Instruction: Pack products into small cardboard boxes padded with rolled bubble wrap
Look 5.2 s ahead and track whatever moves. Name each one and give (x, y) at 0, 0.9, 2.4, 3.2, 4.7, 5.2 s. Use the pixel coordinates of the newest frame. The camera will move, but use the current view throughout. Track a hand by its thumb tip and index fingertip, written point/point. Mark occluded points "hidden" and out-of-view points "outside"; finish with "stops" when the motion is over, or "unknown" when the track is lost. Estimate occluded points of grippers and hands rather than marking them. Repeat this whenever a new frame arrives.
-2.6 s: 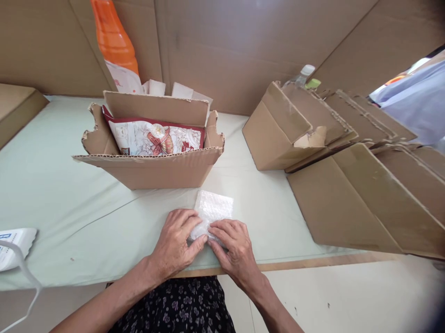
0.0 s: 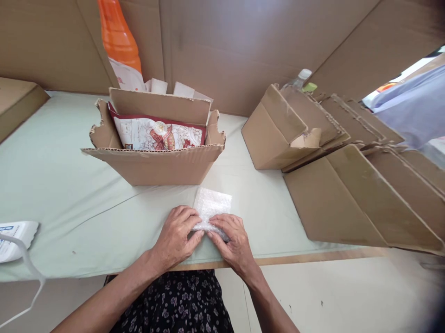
rolled bubble wrap piece: (211, 214) (211, 215) (219, 86) (164, 147) (164, 147) hidden
cardboard box with snack bags: (160, 148) (160, 148) (160, 148) (160, 148) (115, 144) outside
left hand: (200, 228)/(204, 224) (201, 223)/(200, 226) (133, 166)/(127, 130) (120, 170)/(91, 143) (103, 186)/(46, 147) outside
right hand: (210, 229)/(208, 225) (219, 227)/(219, 218) (224, 111)/(226, 93) (256, 133)/(255, 131) (156, 156)/(164, 133) outside

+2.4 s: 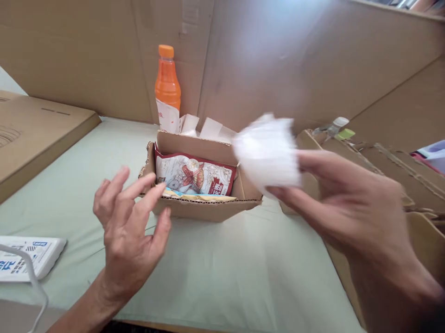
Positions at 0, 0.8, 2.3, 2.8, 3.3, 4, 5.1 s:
rolled bubble wrap piece: (267, 155) (192, 186) (192, 186) hidden hidden hidden hidden
cardboard box with snack bags: (198, 185) (198, 185) (132, 184) outside outside (82, 99) (82, 99)
cardboard box with tissue packs: (306, 171) (306, 171) (306, 171) (306, 171) (306, 171) (306, 171) (274, 198)
left hand: (165, 211)/(172, 186) (148, 206)/(129, 177) (129, 220)/(91, 176) (23, 136)/outside (42, 120)/outside (88, 150)/(53, 138) (182, 206)/(175, 182)
right hand: (269, 177)/(270, 157) (294, 190)/(290, 186) (184, 195)/(193, 170) (55, 124)/(68, 93) (59, 131)/(65, 107) (110, 166)/(108, 157) (308, 219)/(300, 219)

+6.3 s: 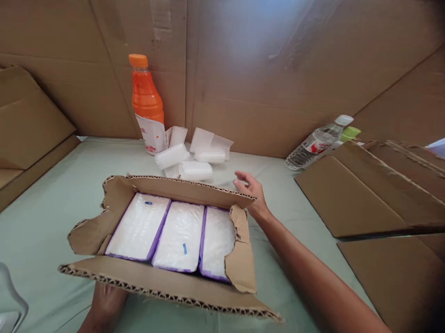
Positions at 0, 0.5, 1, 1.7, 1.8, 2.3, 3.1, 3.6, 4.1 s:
cardboard box with tissue packs: (170, 245) (176, 240) (159, 225) (191, 184) (191, 180) (193, 183) stops
bubble wrap strip: (211, 154) (254, 156) (272, 229) (272, 229) (272, 229) (272, 229) (267, 210) (211, 286) (208, 250)
left hand: (129, 265)/(129, 242) (136, 257)/(132, 236) (132, 260)/(121, 260) (165, 221)/(151, 194) (166, 225)/(150, 195) (162, 223)/(154, 196) (152, 222)/(145, 202) (157, 253)/(162, 235) (189, 276)/(182, 234)
right hand: (234, 179)/(234, 174) (265, 164)/(267, 162) (254, 291)/(251, 266) (224, 220)/(225, 198) (225, 221)/(223, 199) (225, 223)/(224, 200) (270, 208)/(275, 202) (235, 308)/(228, 276) (231, 248)/(231, 236)

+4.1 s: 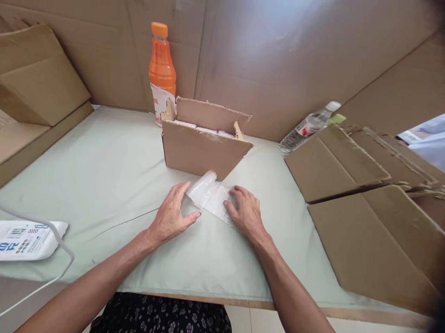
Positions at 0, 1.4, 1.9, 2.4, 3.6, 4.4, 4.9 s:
bubble wrap strip: (211, 196) (207, 220) (194, 215) (198, 217) (161, 205) (164, 208) (165, 208)
left hand: (196, 210)/(191, 183) (165, 212)/(177, 200) (170, 214)/(177, 198) (189, 227)/(193, 214) (147, 194)/(153, 184) (139, 197)/(136, 189) (139, 203)/(141, 199)
right hand: (227, 201)/(228, 194) (243, 218)/(245, 204) (236, 213)/(241, 198) (246, 214)/(249, 198) (178, 214)/(172, 210) (197, 207)/(197, 196) (193, 211)/(192, 193)

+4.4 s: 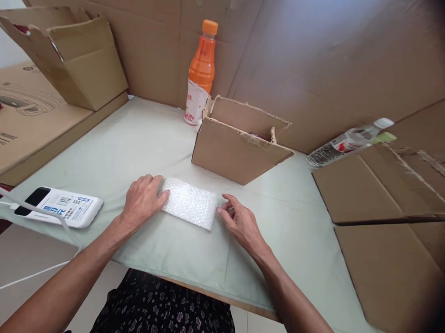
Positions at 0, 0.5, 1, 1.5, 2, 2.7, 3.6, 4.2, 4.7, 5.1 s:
cardboard box with tissue packs: (238, 145) (238, 145) (238, 145) (238, 145) (238, 145) (238, 145) (238, 145) (238, 145) (242, 145) (269, 161)
bubble wrap strip: (189, 203) (191, 204) (188, 203) (191, 204) (196, 201) (255, 102) (251, 130) (259, 135) (189, 151) (189, 151)
left hand: (166, 189)/(162, 181) (166, 194)/(166, 191) (166, 193)/(163, 177) (168, 198)/(165, 192) (170, 188)/(173, 190) (232, 96)/(225, 107) unknown
right hand: (221, 209)/(220, 197) (218, 211)/(217, 194) (211, 220)/(207, 199) (216, 210)/(212, 207) (227, 209)/(217, 208) (279, 108)/(269, 111) (268, 143)/(266, 147) (275, 137)/(266, 135) (267, 161)/(276, 148) (286, 181)/(290, 176)

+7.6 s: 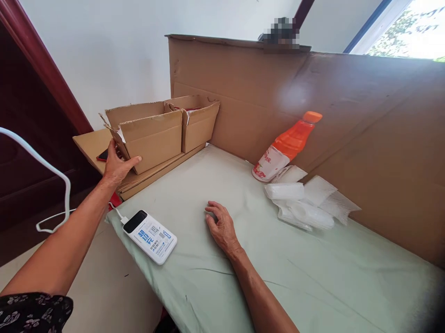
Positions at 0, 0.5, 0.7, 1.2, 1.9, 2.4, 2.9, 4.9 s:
left hand: (141, 157)/(123, 139) (159, 192)/(147, 174) (148, 172)/(130, 157) (147, 180)/(134, 166) (149, 180)/(137, 168) (202, 221)/(193, 199) (243, 274)/(240, 253) outside/(297, 316)
right hand: (209, 216)/(203, 211) (208, 217)/(203, 212) (209, 219)/(203, 214) (209, 220)/(203, 215) (210, 219)/(203, 215) (209, 220)/(203, 215) (278, 300)/(276, 277) unknown

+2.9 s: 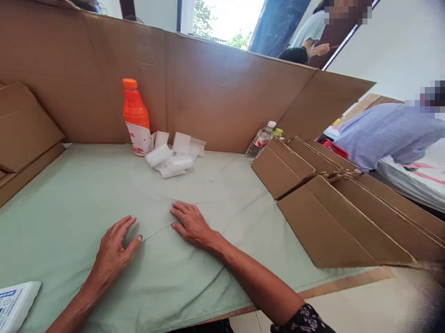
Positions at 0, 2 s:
plain open cardboard box: (334, 227) (316, 235)
left hand: (137, 234)/(136, 220) (179, 239)/(183, 225)
right hand: (172, 226)/(166, 214) (322, 227)/(321, 225)

